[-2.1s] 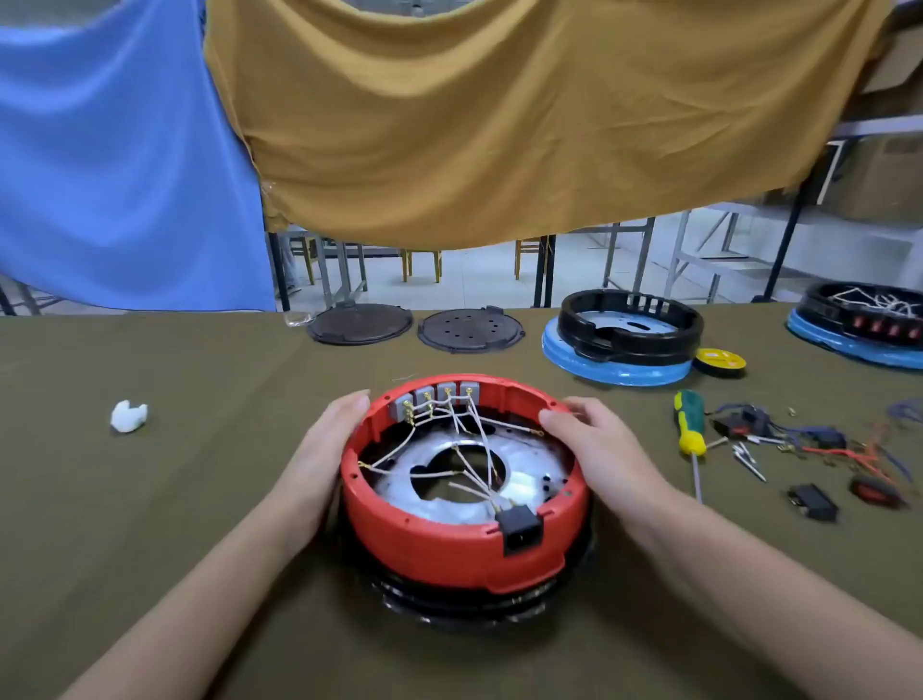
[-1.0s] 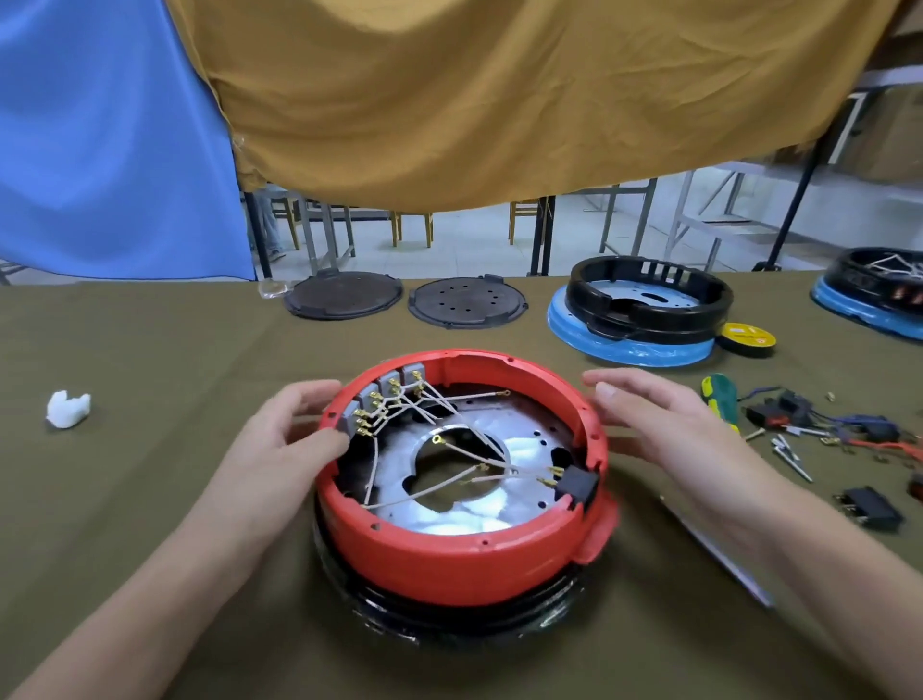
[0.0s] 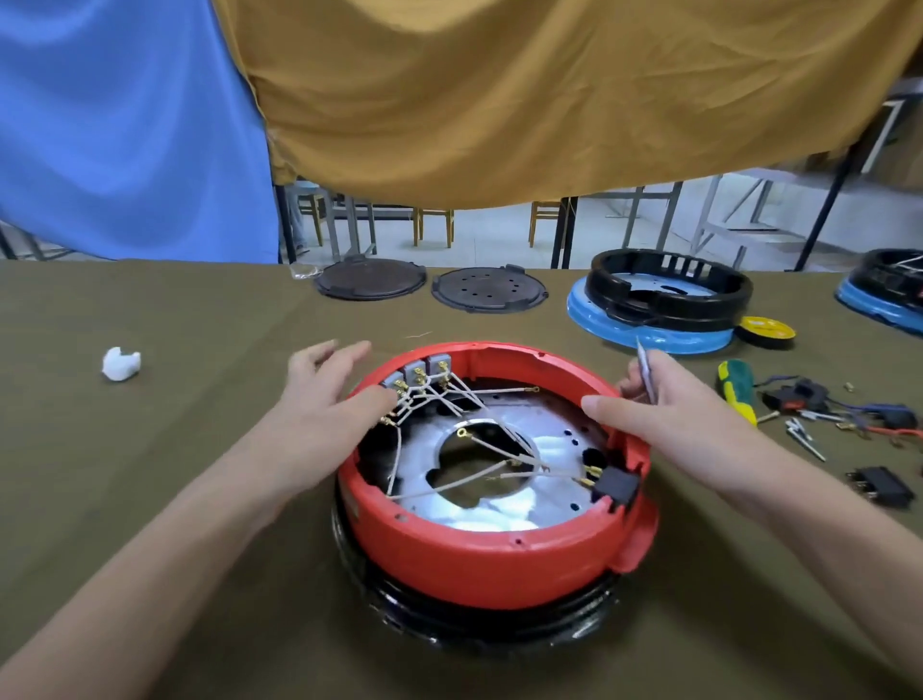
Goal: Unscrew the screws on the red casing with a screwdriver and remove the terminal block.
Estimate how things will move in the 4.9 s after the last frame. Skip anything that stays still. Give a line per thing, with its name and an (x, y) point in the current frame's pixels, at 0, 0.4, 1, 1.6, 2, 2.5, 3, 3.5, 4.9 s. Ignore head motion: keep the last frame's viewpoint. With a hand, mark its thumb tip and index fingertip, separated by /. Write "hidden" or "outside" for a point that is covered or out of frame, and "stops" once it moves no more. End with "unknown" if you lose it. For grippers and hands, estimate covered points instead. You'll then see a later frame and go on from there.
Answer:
red round casing with black base: (487, 488) (496, 497) (498, 514) (512, 555) (510, 577) (508, 539) stops
slim grey screwdriver: (646, 372) (689, 389) (654, 369) (646, 374) (639, 382) (612, 370) (603, 407) (575, 412) (580, 406)
left hand: (404, 390)/(392, 356) (388, 378)/(401, 354) (385, 411)/(418, 401) (395, 429)/(410, 418) (419, 410)/(429, 407) (524, 414)/(514, 426) (522, 417)/(524, 429) (526, 415)/(522, 433) (524, 411)/(519, 421)
right hand: (574, 395)/(622, 393) (610, 339)/(609, 374) (602, 403)/(645, 397) (580, 405)/(637, 388) (571, 414)/(624, 403) (591, 377)/(566, 371) (576, 408)/(561, 404) (564, 409)/(539, 407) (550, 402)/(525, 395)

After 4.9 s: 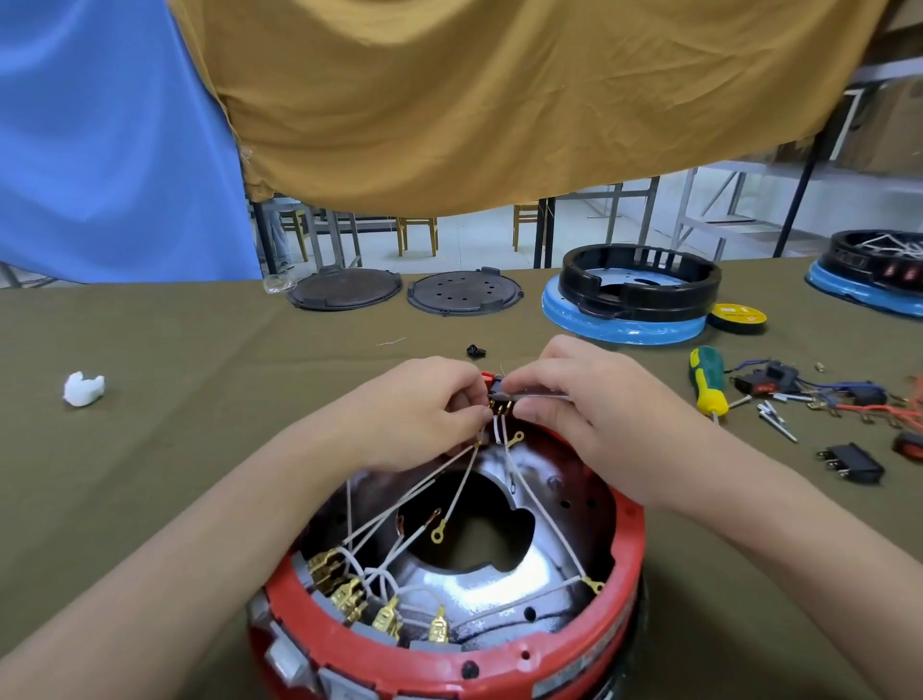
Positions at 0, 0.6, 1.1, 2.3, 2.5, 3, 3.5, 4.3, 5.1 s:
slim grey screwdriver: (537, 397) (539, 395) (537, 383) (548, 377) (541, 382) (549, 373) (540, 379) (544, 370) (589, 292)
white wire with ring terminal: (460, 488) (460, 488) (460, 488) (460, 488) (460, 488) (460, 488) (460, 488) (462, 466) (472, 313)
left hand: (491, 408)/(485, 418) (490, 400)/(486, 417) (485, 398)/(488, 410) (478, 403)/(488, 410) (481, 402)/(489, 407) (477, 403)/(488, 412) (480, 402)/(489, 409) (476, 405)/(487, 413) (455, 276)/(456, 280)
right hand: (512, 396)/(489, 392) (524, 389)/(498, 391) (514, 384)/(505, 381) (527, 385)/(507, 382) (522, 378)/(501, 374) (527, 383)/(507, 380) (521, 381)/(499, 380) (525, 380)/(503, 380) (539, 305)/(566, 321)

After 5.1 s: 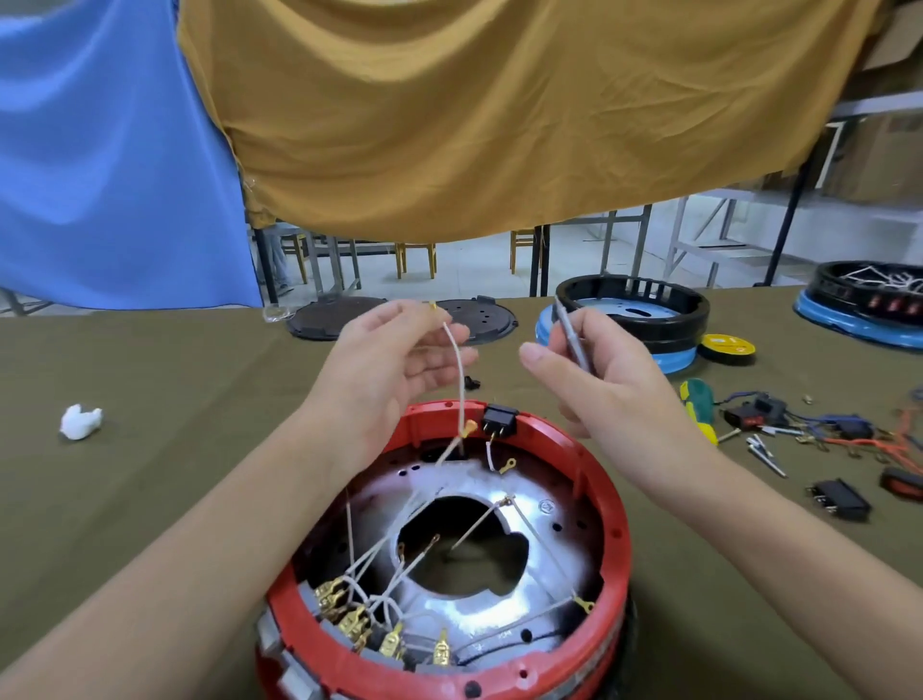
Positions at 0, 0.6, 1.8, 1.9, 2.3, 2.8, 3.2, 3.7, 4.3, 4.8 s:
red round casing with black base: (450, 563) (450, 563) (469, 563) (482, 556) (481, 560) (479, 562) (471, 563) (473, 555) (473, 548) (497, 572)
slim grey screwdriver: (573, 338) (580, 341) (567, 394) (580, 391) (580, 385) (576, 396) (577, 397) (625, 362) (647, 388) (606, 369)
white wire with ring terminal: (459, 364) (510, 327) hidden hidden hidden hidden hidden hidden hidden hidden
short white wire: (480, 522) (480, 522) (480, 522) (480, 522) (480, 522) hidden hidden hidden (608, 433) (611, 458)
left hand: (446, 318)/(447, 322) (485, 318)/(496, 322) (440, 406)/(470, 390) (455, 399)/(474, 372) (468, 461)/(479, 433) (503, 527)/(486, 523) (481, 503)/(485, 497) (529, 398)/(533, 405) (396, 440)/(408, 429) (447, 422)/(454, 405)
right hand: (525, 350)/(551, 364) (525, 354)/(562, 363) (533, 410)/(533, 410) (541, 407)/(537, 391) (545, 405)/(544, 397) (548, 412)/(548, 416) (555, 410)/(552, 416) (539, 388)/(546, 387) (628, 424)/(621, 431) (546, 396)/(571, 421)

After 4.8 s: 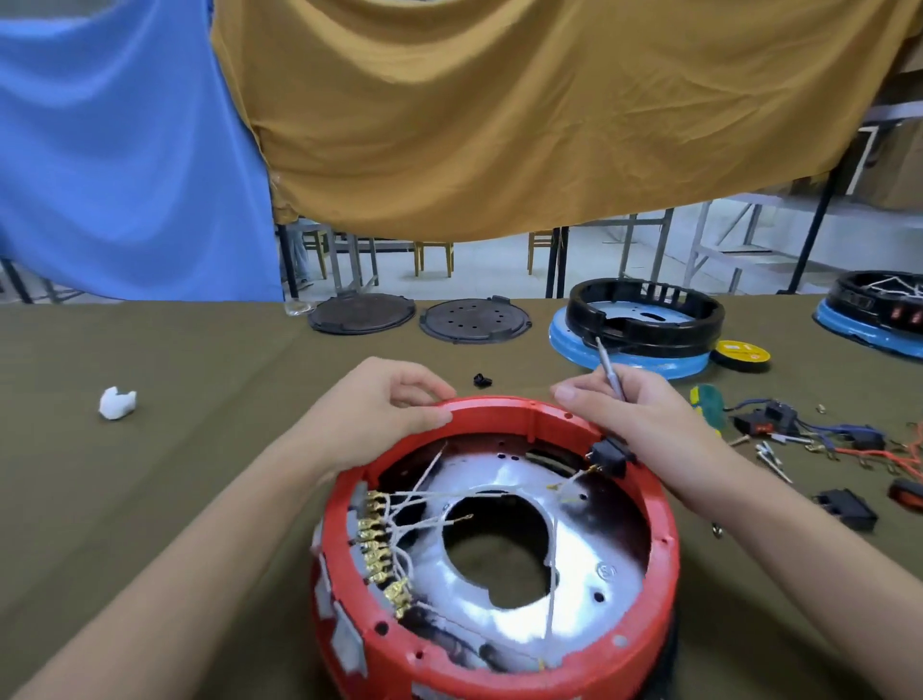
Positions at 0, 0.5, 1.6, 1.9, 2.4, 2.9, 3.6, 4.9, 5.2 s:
red round casing with black base: (498, 559) (446, 568) (484, 554) (485, 566) (449, 571) (439, 548) (397, 568) (408, 570) (413, 577)
slim grey screwdriver: (610, 371) (603, 375) (604, 375) (596, 397) (457, 398) (464, 378) (456, 385) (437, 389) (396, 372)
left hand: (455, 416)/(463, 400) (378, 440)/(399, 425) (422, 410)/(439, 413) (413, 427)/(440, 405) (368, 430)/(393, 416) (355, 429)/(380, 415) (349, 423)/(379, 416) (360, 455)/(340, 450) (354, 458)/(329, 425)
right hand: (551, 395)/(575, 420) (557, 403)/(605, 411) (577, 383)/(609, 413) (547, 438)/(596, 421) (460, 395)/(458, 410) (437, 387)/(441, 378) (433, 364)/(459, 389) (404, 397)/(412, 404) (375, 363)/(379, 380)

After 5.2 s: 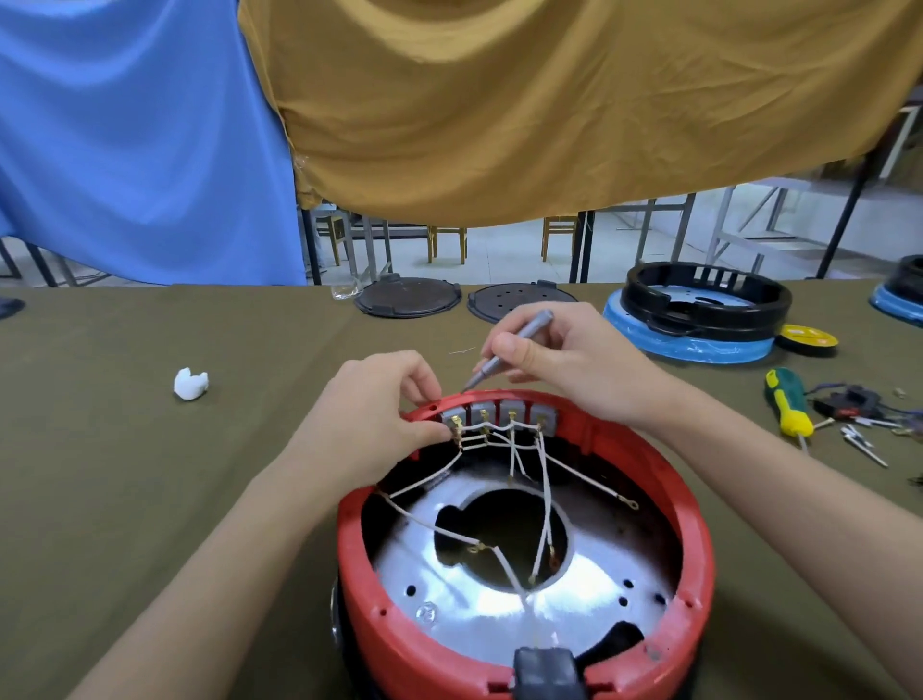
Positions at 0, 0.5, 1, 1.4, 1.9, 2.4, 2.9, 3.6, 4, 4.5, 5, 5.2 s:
red round casing with black base: (524, 551) (480, 571) (430, 579) stops
slim grey screwdriver: (508, 349) (512, 372) (503, 378) (500, 365) (497, 365) (499, 359) (501, 365) (475, 360) (471, 358) (463, 364) (464, 356) (464, 356)
left hand: (458, 435)/(435, 402) (465, 454)/(455, 435) (469, 446)/(461, 439) (473, 444)/(470, 442) (459, 440)/(460, 433) (466, 443)/(469, 440) (466, 439)/(455, 450) (429, 434)/(427, 442) (419, 436)/(414, 443) (438, 446)/(418, 408) (432, 446)/(442, 436) (441, 447)/(447, 445)
right hand: (489, 340)/(487, 357) (479, 358)/(495, 377) (468, 375)/(486, 390) (471, 349)/(491, 379) (465, 350)/(486, 377) (462, 341)/(486, 378) (465, 352)/(484, 378) (440, 343)/(459, 371) (433, 349)/(453, 373) (434, 337)/(446, 375) stops

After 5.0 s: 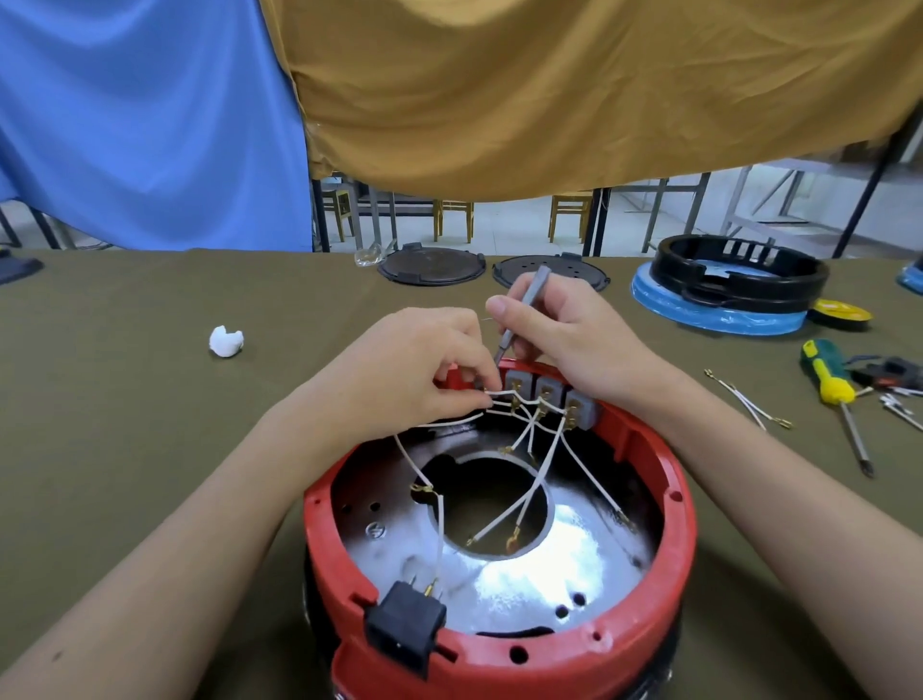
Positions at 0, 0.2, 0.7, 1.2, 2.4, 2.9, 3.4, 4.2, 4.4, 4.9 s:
slim grey screwdriver: (522, 312) (521, 313) (518, 309) (520, 312) (510, 310) (512, 310) (510, 309) (545, 323) (545, 326) (551, 319)
left hand: (490, 400)/(499, 390) (499, 402)/(504, 400) (491, 404)/(488, 373) (493, 403)/(487, 380) (490, 397)/(479, 388) (500, 398)/(501, 400) (497, 398)/(501, 398) (503, 396)/(510, 400) (501, 395)/(508, 401) (501, 397)/(503, 404)
right hand: (486, 300)/(509, 331) (487, 295)/(504, 330) (485, 298)/(506, 329) (489, 294)/(508, 326) (478, 295)/(497, 326) (480, 297)/(501, 325) (478, 300)/(500, 332) (512, 308)/(532, 343) (512, 308)/(530, 343) (523, 295)/(539, 334)

